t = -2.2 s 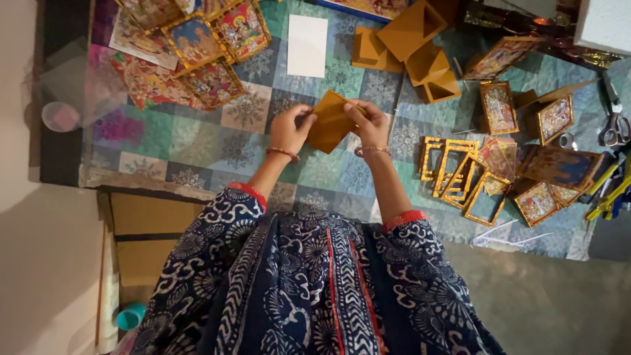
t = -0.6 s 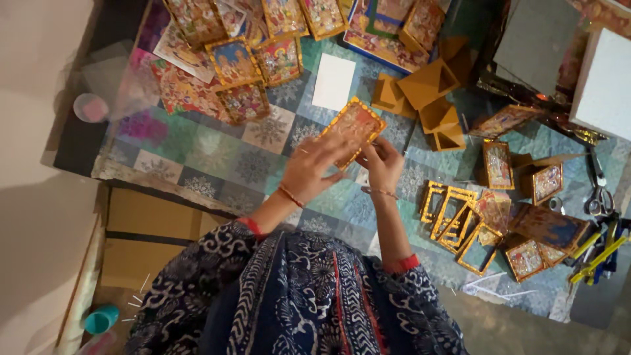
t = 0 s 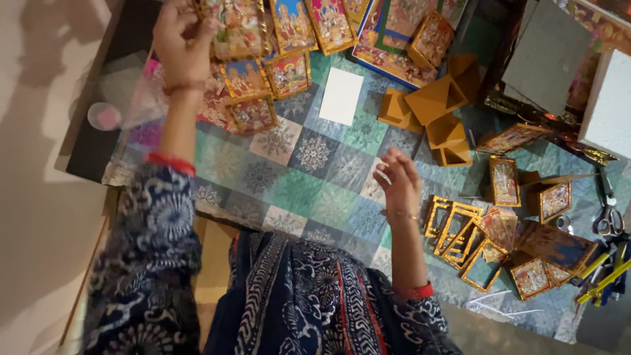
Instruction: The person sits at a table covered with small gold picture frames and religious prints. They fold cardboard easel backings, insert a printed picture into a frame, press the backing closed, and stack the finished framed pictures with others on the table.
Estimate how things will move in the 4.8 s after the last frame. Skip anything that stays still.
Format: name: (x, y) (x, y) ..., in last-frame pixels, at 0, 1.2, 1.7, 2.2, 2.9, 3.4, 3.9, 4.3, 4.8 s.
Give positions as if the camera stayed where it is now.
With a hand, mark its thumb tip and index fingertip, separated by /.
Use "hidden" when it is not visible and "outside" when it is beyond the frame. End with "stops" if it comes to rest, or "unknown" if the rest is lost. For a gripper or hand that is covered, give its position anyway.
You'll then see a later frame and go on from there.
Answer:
framed religious picture with brown easel back: (237, 28) hidden (195, 27) stops
small gold frame border: (462, 243) (458, 248) (396, 188) (340, 183) stops
bunch of clear plastic sheets: (126, 91) hidden hidden hidden (137, 87) (145, 90) (143, 91) (174, 103) (405, 136)
right hand: (393, 160)/(390, 153) (433, 244)/(436, 252) (406, 211)/(399, 209) (427, 173)/(434, 166) (384, 184)/(390, 175) (333, 181)/(338, 171) (347, 182)/(350, 172) (353, 187)/(351, 177) (427, 159)/(422, 156)

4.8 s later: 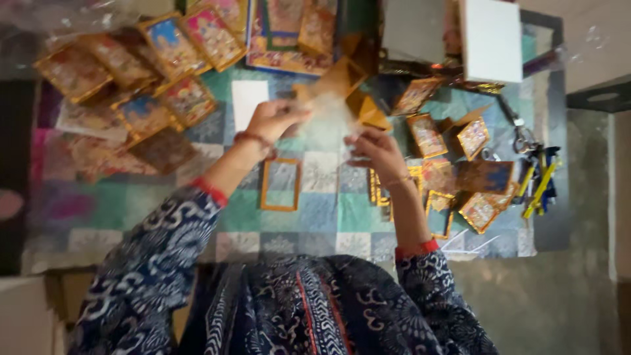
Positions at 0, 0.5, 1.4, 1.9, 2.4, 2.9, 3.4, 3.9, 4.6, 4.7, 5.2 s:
small gold frame border: (281, 184) (281, 184) (281, 184) (281, 184) (281, 184) (281, 184) (285, 183) (289, 176) stops
bunch of clear plastic sheets: (325, 120) (401, 30) (405, 31) (406, 28) (414, 36) (414, 36) (414, 36) (414, 36) (414, 36) hidden hidden
single clear plastic sheet: hidden hidden hidden (395, 18) (306, 78) (286, 178) (288, 186) (293, 177) stops
left hand: (308, 115)/(306, 113) (391, 25)/(384, 0) (398, 18)/outside outside (286, 68)/(283, 71) (269, 166)/(267, 167) (271, 196)/(267, 182) (279, 193)/(275, 176) stops
right hand: (356, 135)/(351, 134) (420, 42)/(423, 33) (416, 30)/(424, 31) (426, 28)/(429, 32) (395, 93)/(395, 84) (303, 191)/(312, 176) (307, 203)/(311, 192) (308, 187)/(314, 176) stops

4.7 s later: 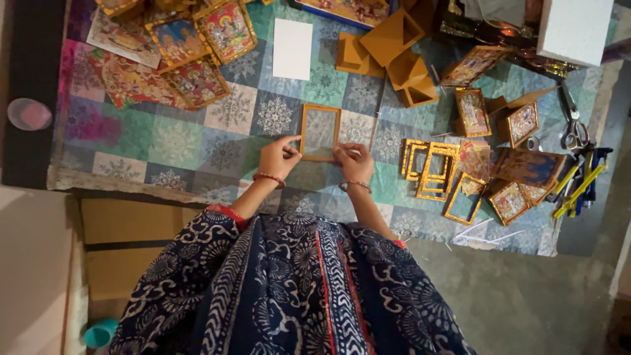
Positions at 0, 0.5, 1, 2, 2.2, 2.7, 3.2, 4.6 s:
small gold frame border: (320, 133) (320, 133) (321, 131) (324, 127) (324, 127) (324, 125) (323, 124) (332, 137)
single clear plastic sheet: (320, 135) (320, 135) (321, 131) (325, 126) (325, 126) (325, 125) (324, 124) (333, 137)
left hand: (301, 154)/(301, 135) (304, 154)/(301, 135) (306, 145)/(303, 138) (306, 143)/(314, 141) (306, 144)/(314, 142) (305, 139)/(315, 140) (304, 137)/(315, 140) (312, 145)/(316, 145)
right hand: (335, 145)/(344, 143) (333, 147)/(341, 143) (334, 150)/(339, 138) (334, 153)/(338, 139) (334, 153)/(338, 139) (340, 150)/(338, 137) (340, 151)/(338, 138) (343, 140)/(342, 127)

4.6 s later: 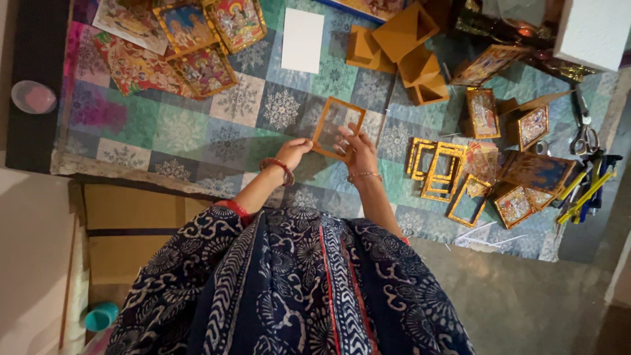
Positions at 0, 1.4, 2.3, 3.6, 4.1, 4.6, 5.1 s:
small gold frame border: (338, 129) (338, 128) (341, 132) (344, 134) (344, 134) (341, 132) (320, 134)
single clear plastic sheet: (338, 129) (338, 130) (341, 132) (344, 134) (344, 134) (341, 132) (320, 134)
left hand: (317, 137)/(321, 137) (320, 155)/(319, 124) (319, 148)/(320, 125) (317, 141)/(322, 125) (316, 137)/(320, 123) (320, 141)/(318, 131) (299, 146)/(295, 135)
right hand: (348, 133)/(348, 119) (346, 145)/(357, 127) (347, 138)/(345, 131) (351, 137)/(346, 134) (350, 137)/(345, 132) (346, 135)/(344, 131) (351, 140)/(345, 144)

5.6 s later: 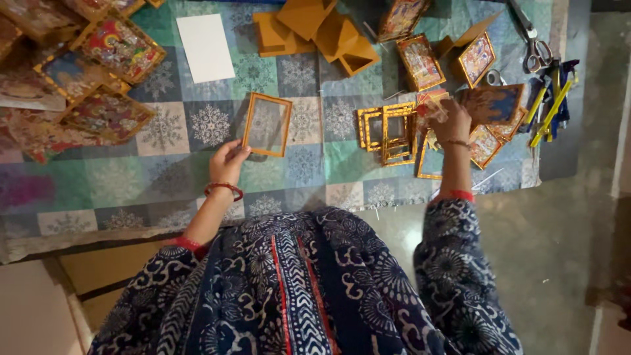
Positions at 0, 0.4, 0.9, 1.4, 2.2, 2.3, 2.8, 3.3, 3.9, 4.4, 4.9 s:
small gold frame border: (267, 124) (268, 123) (274, 115) (271, 112) (261, 101) (260, 101) (260, 101) (262, 104) (283, 109) (293, 98) (298, 106)
single clear plastic sheet: (267, 124) (268, 123) (274, 115) (271, 112) (261, 101) (260, 101) (260, 101) (262, 104) (283, 109) (294, 90) hidden
small religious print with white back: (432, 108) (432, 107) (432, 101) (430, 99) (425, 95) (424, 96) (426, 93) (427, 94) (375, 102) (282, 126) (285, 121)
left hand: (250, 145)/(243, 138) (250, 143)/(244, 135) (257, 136)/(250, 128) (254, 132)/(246, 122) (242, 120)/(233, 109) (242, 119)/(233, 109) (240, 121)/(232, 111) (244, 123)/(236, 114) (273, 135)/(259, 126) (295, 130)/(282, 119) (292, 119)/(285, 111)
right hand: (422, 114)/(437, 96) (414, 125)/(438, 89) (417, 123)/(425, 94) (419, 118)/(426, 80) (409, 110)/(411, 74) (410, 109)/(415, 70) (410, 113)/(423, 65) (410, 105)/(426, 65) (372, 85)/(385, 64) (302, 113)/(311, 97) (313, 134)/(312, 129)

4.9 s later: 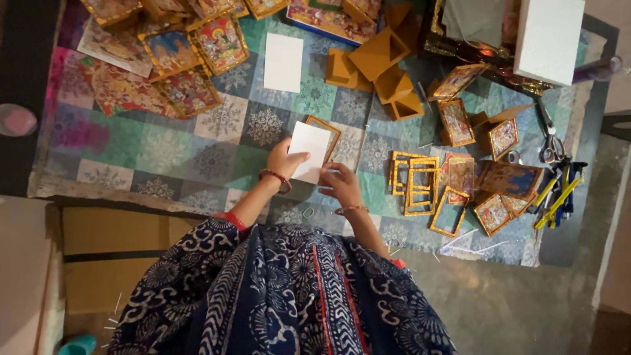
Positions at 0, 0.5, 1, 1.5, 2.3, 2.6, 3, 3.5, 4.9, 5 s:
small gold frame border: (318, 142) (319, 150) (318, 150) (318, 151) (301, 152) (301, 148) (307, 148) (318, 156) (331, 155) (333, 154)
brown easel backing: (393, 85) (393, 85) (393, 85) (393, 85) (393, 85) (393, 85) (393, 85) (395, 93) (326, 150) (326, 150)
left hand: (310, 153)/(305, 143) (310, 154)/(306, 142) (297, 160)/(297, 146) (293, 166)/(297, 149) (278, 169)/(278, 152) (278, 167)/(278, 151) (284, 166)/(284, 150) (293, 171)/(297, 158) (306, 169)/(310, 157) (306, 169)/(311, 157)
right hand: (325, 171)/(325, 167) (324, 177)/(326, 171) (326, 170)/(334, 166) (328, 169)/(332, 166) (355, 184)/(365, 181) (388, 206)/(405, 202) (376, 173)/(388, 166) (383, 105)/(405, 74) (330, 182)/(334, 168) (330, 182)/(333, 167)

